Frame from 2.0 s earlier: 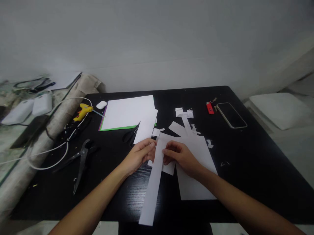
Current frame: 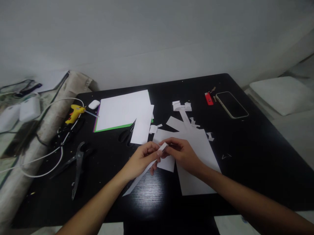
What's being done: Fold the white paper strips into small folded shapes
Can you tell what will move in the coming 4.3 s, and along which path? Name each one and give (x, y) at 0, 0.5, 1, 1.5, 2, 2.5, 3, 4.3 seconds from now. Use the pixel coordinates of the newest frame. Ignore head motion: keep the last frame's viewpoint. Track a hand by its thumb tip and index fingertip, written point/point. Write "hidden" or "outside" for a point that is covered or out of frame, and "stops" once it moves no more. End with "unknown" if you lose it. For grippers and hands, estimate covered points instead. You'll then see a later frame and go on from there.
long white paper strip: (146, 170) (144, 173) (145, 177) (146, 177) (144, 178) (144, 175) (141, 177) (141, 178)
right hand: (162, 148)/(160, 146) (162, 146)/(164, 144) (161, 151)/(162, 148) (161, 154)/(160, 148) (161, 156)/(160, 150) (161, 156)/(161, 152) (161, 155)/(161, 153) (162, 157)/(161, 155)

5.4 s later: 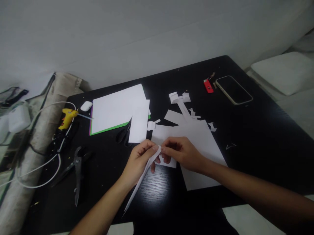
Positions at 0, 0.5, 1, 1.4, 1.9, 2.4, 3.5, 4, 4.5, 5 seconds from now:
long white paper strip: (142, 178) (140, 178) (141, 177) (142, 176) (142, 177) (140, 182) (139, 182) (150, 180) stops
right hand: (160, 150)/(162, 154) (159, 149)/(161, 152) (159, 148)/(161, 150) (160, 147)/(162, 148) (160, 147)/(162, 149) (160, 144)/(162, 150) (160, 152)/(162, 153) (160, 148)/(162, 149) (160, 148)/(163, 147) (160, 146)/(160, 150)

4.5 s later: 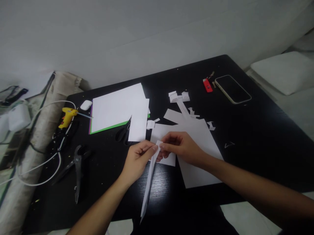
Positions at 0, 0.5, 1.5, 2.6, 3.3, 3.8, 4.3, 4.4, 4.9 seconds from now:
long white paper strip: (149, 178) (149, 180) (147, 177) (143, 172) (144, 172) (143, 171) stops
left hand: (158, 146)/(159, 152) (158, 146)/(159, 153) (160, 147)/(161, 154) (161, 148)/(162, 158) (162, 151)/(164, 158) (161, 150)/(161, 160) (161, 150)/(160, 159) stops
right hand: (159, 147)/(161, 146) (159, 144)/(159, 148) (160, 142)/(162, 147) (159, 147)/(161, 147) (159, 148)/(161, 147) (160, 148)/(160, 147) (159, 153)/(158, 149) (159, 155)/(158, 152) (159, 155)/(158, 153)

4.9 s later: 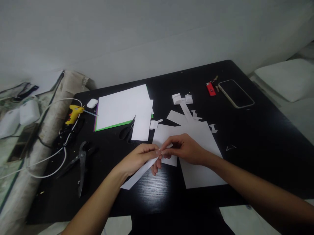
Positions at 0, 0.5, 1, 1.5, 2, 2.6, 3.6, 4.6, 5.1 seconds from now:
long white paper strip: (147, 166) (148, 165) (148, 165) (149, 162) (155, 153) (159, 151) (169, 158) (174, 160) (173, 161)
left hand: (162, 151)/(163, 159) (161, 153)/(162, 160) (162, 151)/(163, 160) (160, 150)/(161, 159) (161, 157)/(160, 162) (155, 153)/(156, 152) (155, 143)/(152, 141) (156, 141)/(154, 138) (155, 141)/(155, 136)
right hand: (162, 154)/(161, 152) (164, 153)/(163, 150) (163, 154)/(162, 150) (163, 153)/(162, 148) (164, 147)/(164, 146) (165, 157)/(161, 150) (159, 148)/(160, 160) (158, 150)/(161, 157) (159, 149)/(159, 156)

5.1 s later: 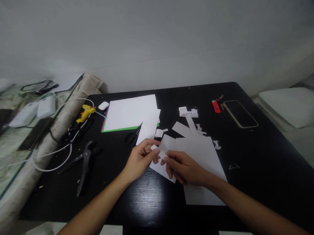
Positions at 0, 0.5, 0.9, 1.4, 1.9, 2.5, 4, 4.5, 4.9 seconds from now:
long white paper strip: (176, 172) (179, 177) (180, 185) (182, 187) (185, 188) (186, 187) (188, 184) (187, 186) (186, 187)
left hand: (160, 149)/(159, 144) (162, 156)/(160, 149) (163, 158)/(164, 153) (164, 160)/(165, 153) (163, 159)/(164, 156) (163, 159)/(164, 157) (163, 161)/(166, 159) (163, 160)/(165, 156) (161, 158)/(161, 163)
right hand: (163, 157)/(162, 165) (164, 158)/(165, 163) (165, 157)/(164, 162) (166, 154)/(168, 158) (165, 154)/(166, 159) (166, 154)/(167, 160) stops

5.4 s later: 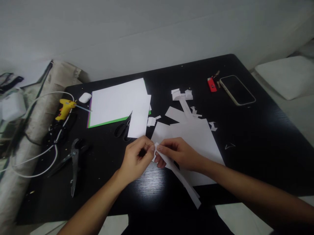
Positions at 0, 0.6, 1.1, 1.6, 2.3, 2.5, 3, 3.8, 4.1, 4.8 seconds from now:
long white paper strip: (179, 174) (177, 169) (173, 164) (170, 162) (170, 159) (169, 158) (163, 161) (162, 157) (160, 157) (160, 153)
left hand: (153, 147)/(152, 153) (151, 142)/(150, 149) (150, 137)/(147, 147) (154, 139)/(151, 142) (154, 154)/(154, 151) (151, 151)/(151, 150) (157, 155)/(156, 162) (156, 154)/(156, 158) (155, 154)/(153, 160) (159, 149)/(159, 153)
right hand: (156, 147)/(157, 157) (155, 147)/(158, 155) (154, 148)/(157, 158) (155, 148)/(158, 160) (157, 151)/(162, 163) (157, 153)/(160, 163) (157, 160)/(162, 167) (158, 157)/(165, 163) (158, 156)/(166, 163) (160, 152)/(168, 158)

